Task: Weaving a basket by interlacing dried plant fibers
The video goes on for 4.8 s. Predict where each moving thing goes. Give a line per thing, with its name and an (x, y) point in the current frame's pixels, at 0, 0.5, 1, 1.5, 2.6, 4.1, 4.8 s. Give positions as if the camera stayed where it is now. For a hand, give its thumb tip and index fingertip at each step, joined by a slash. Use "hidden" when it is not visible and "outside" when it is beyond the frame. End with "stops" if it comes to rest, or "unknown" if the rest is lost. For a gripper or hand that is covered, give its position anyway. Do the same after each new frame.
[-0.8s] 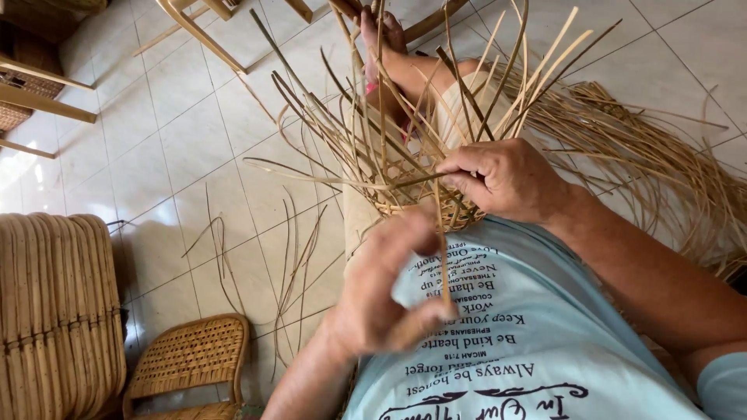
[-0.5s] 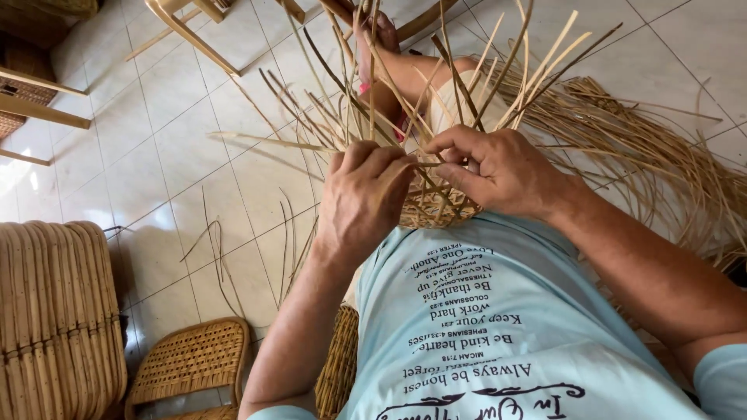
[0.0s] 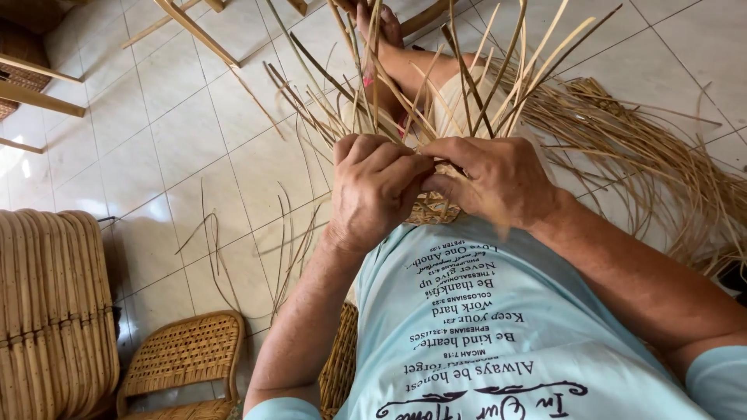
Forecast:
partly woven basket with long loose spokes: (430, 184) (431, 183) (442, 182) (447, 183) (440, 186) (434, 189) (447, 191)
left hand: (437, 169)/(428, 168) (418, 178)/(422, 178) (439, 190)/(436, 176) (443, 192)/(438, 168) (441, 170)/(437, 166) (404, 184)/(417, 164) (408, 187)/(395, 175)
right hand: (429, 172)/(425, 155) (445, 138)/(449, 159) (445, 131)/(449, 154) (460, 140)/(449, 147) (455, 167)/(430, 152) (459, 183)/(449, 158) (456, 189)/(461, 175)

